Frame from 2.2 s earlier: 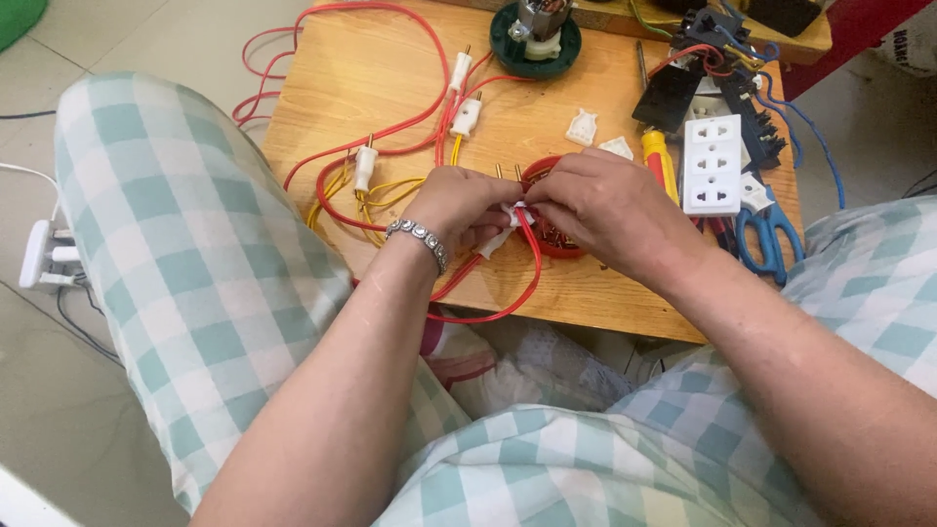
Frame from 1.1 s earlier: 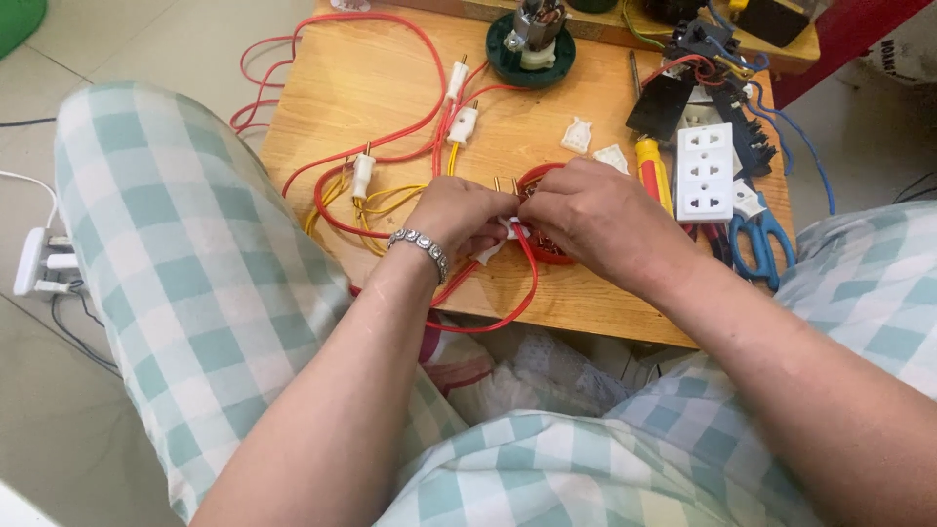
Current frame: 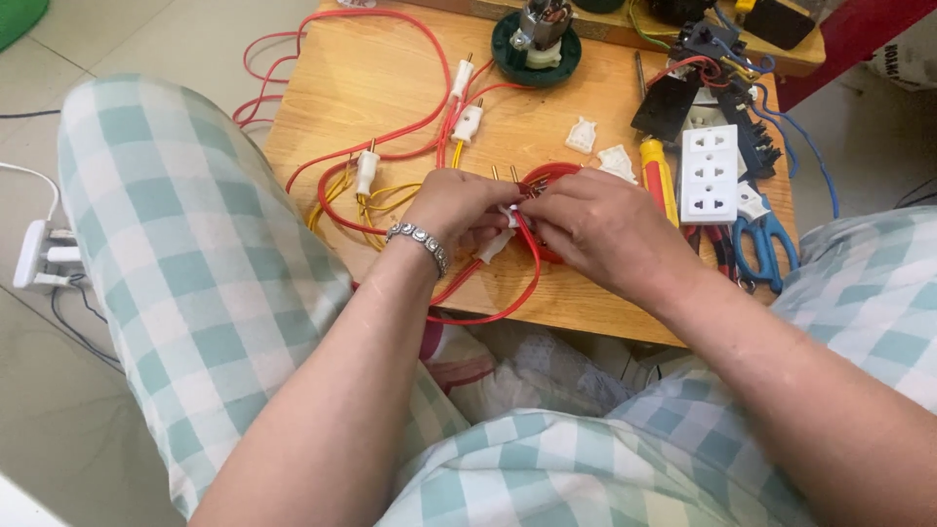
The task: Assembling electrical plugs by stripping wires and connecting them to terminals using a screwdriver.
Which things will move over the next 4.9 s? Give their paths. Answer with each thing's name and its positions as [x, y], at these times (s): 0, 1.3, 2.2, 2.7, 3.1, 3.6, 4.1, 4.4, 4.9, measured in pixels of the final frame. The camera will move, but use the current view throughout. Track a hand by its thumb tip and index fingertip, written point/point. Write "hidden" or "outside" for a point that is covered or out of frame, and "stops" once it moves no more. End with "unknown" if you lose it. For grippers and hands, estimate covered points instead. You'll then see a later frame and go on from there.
white two-pin plug with red cord: [509, 208] [535, 173] [531, 169] [525, 164] [535, 167] [528, 165] [561, 174] [571, 177] [570, 175]
left hand: [520, 198]/[507, 205] [548, 171]/[541, 154] [542, 166]/[530, 156] [548, 160]/[537, 149] [552, 163]/[544, 148] [544, 157]/[528, 141] [581, 186]/[565, 140] [578, 201]/[570, 177] [578, 199]/[566, 178]
right hand: [543, 219]/[528, 215] [527, 200]/[531, 211] [532, 202]/[527, 206] [536, 194]/[522, 198] [522, 186]/[526, 209] [524, 202]/[533, 188] [609, 120]/[592, 134] [586, 134]/[584, 145] [599, 127]/[587, 144]

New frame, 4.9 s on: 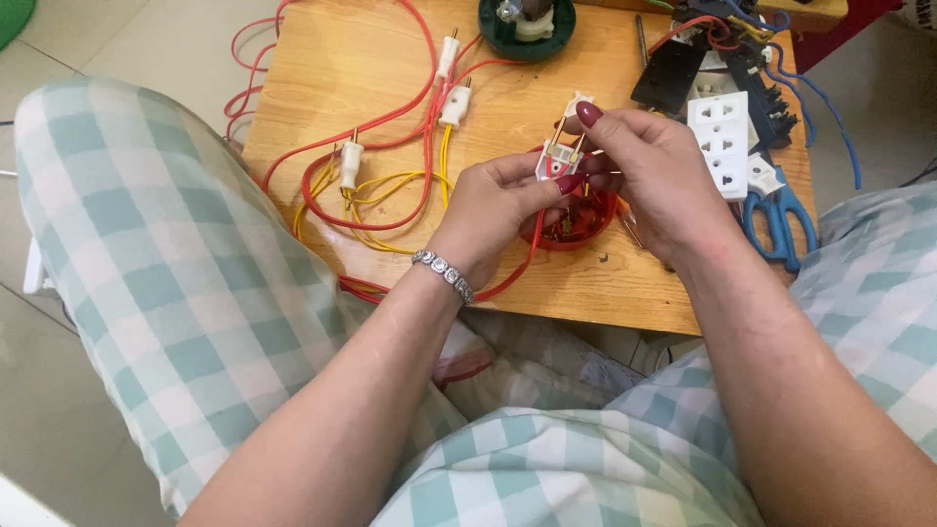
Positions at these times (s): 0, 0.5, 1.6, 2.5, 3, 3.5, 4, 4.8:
white two-pin plug with red cord: [558, 162] [557, 165] [493, 111] [488, 113] [463, 132] [477, 130] stops
left hand: [566, 187]/[555, 165] [564, 193]/[552, 168] [514, 121]/[499, 115] [506, 125]/[492, 123] [486, 142]/[468, 137] [490, 155]/[476, 135] [494, 157]/[483, 136] [500, 158]/[487, 140]
right hand: [584, 108]/[574, 128] [564, 137]/[566, 142] [508, 181]/[506, 192] [489, 221]/[498, 225] [601, 184]/[596, 175] [589, 210]/[563, 195] [635, 178]/[614, 173] [627, 184]/[637, 159]

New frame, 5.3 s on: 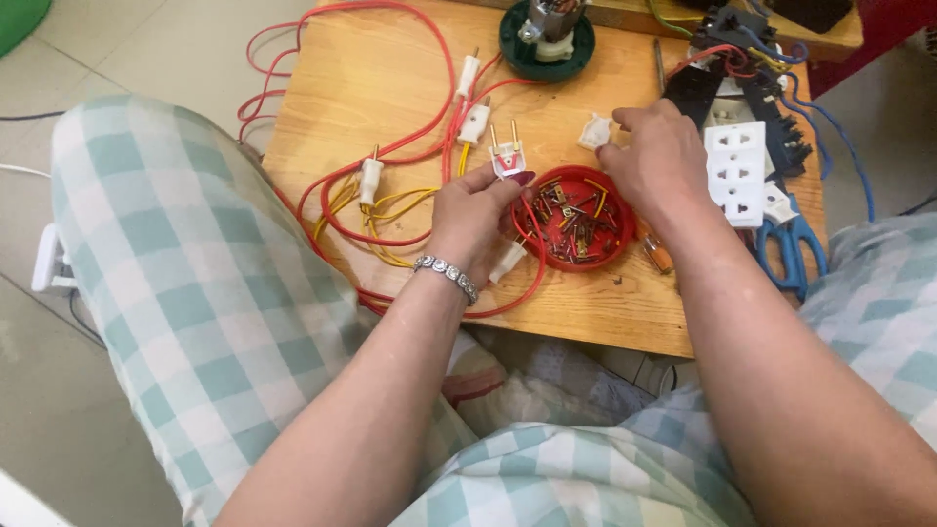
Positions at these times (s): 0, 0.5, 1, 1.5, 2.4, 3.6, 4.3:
white two-pin plug with red cord: [509, 161] [514, 160] [516, 157] [517, 159] [542, 158] [546, 156] [551, 152]
white plastic plug cover: [594, 133] [591, 132] [588, 143] [617, 118] [599, 153] [583, 167] [579, 163]
left hand: [522, 185]/[508, 167] [527, 185]/[514, 164] [523, 185]/[529, 165] [532, 185]/[518, 164] [549, 191]/[536, 158] [549, 194]/[541, 157] [556, 193]/[547, 147]
right hand: [611, 150]/[616, 117] [602, 148]/[601, 133] [587, 166]/[595, 113] [620, 129]/[618, 104] [603, 148]/[605, 135] [588, 157]/[596, 146] [583, 151]/[591, 137]

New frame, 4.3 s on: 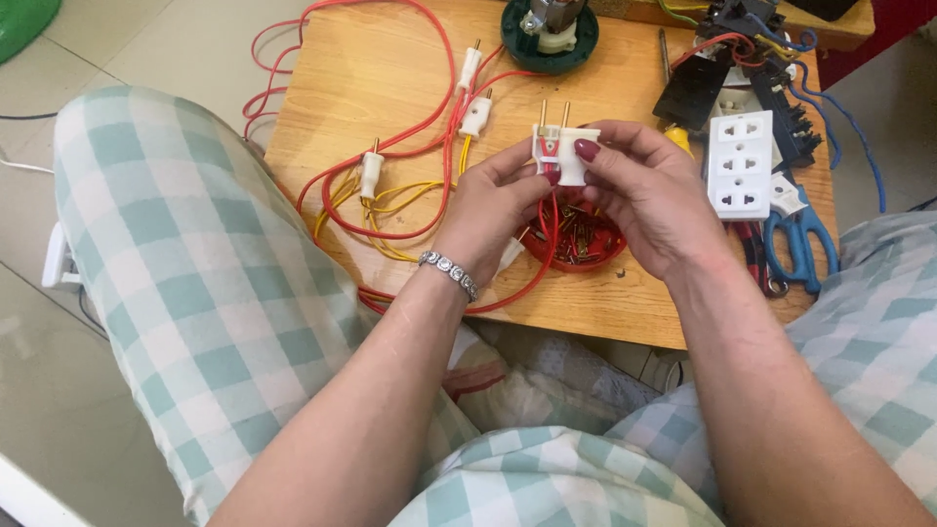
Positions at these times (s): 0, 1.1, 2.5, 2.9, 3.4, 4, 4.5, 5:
white two-pin plug with red cord: [549, 145] [574, 141] [575, 144] [574, 147] [579, 159] [594, 162] [590, 163] [601, 154]
white plastic plug cover: [577, 155] [574, 141] [574, 144] [572, 147] [578, 159] [593, 162] [589, 163] [599, 154]
left hand: [554, 186]/[545, 140] [558, 186]/[567, 125] [584, 174]/[570, 131] [576, 175]/[568, 128] [570, 187]/[554, 117] [589, 191]/[577, 153] [584, 185]/[577, 166] [592, 172]/[587, 182]
right hand: [581, 143]/[590, 128] [579, 158]/[596, 107] [592, 125]/[591, 121] [589, 129]/[593, 123] [578, 140]/[578, 143] [590, 128]/[588, 150] [583, 139]/[587, 157] [598, 126]/[597, 147]

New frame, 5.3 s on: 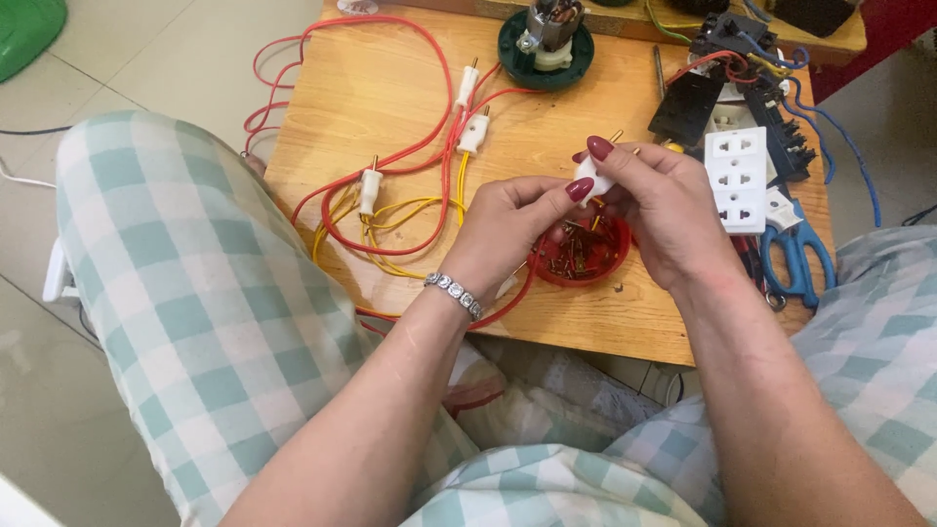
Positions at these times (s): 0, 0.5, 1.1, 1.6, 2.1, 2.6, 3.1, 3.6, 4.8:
white two-pin plug with red cord: [596, 173] [601, 168] [605, 165] [593, 170] [592, 172] [590, 172] [585, 176] [563, 167] [591, 167]
white plastic plug cover: [594, 173] [600, 167] [603, 165] [591, 170] [591, 172] [588, 172] [583, 176] [563, 167] [591, 167]
left hand: [579, 187]/[579, 193] [583, 197]/[579, 192] [586, 195]/[582, 189] [580, 193]/[580, 189] [578, 195]/[580, 190] [581, 195]/[573, 188] [577, 199]/[568, 183] [557, 198]/[549, 184] [586, 205]/[569, 157]
right hand: [593, 141]/[593, 162] [605, 130]/[598, 156] [612, 127]/[595, 143] [592, 137]/[592, 152] [590, 149]/[596, 164] [583, 150]/[591, 171] [576, 158]/[583, 173] [617, 135]/[591, 162] [620, 158]/[600, 143]

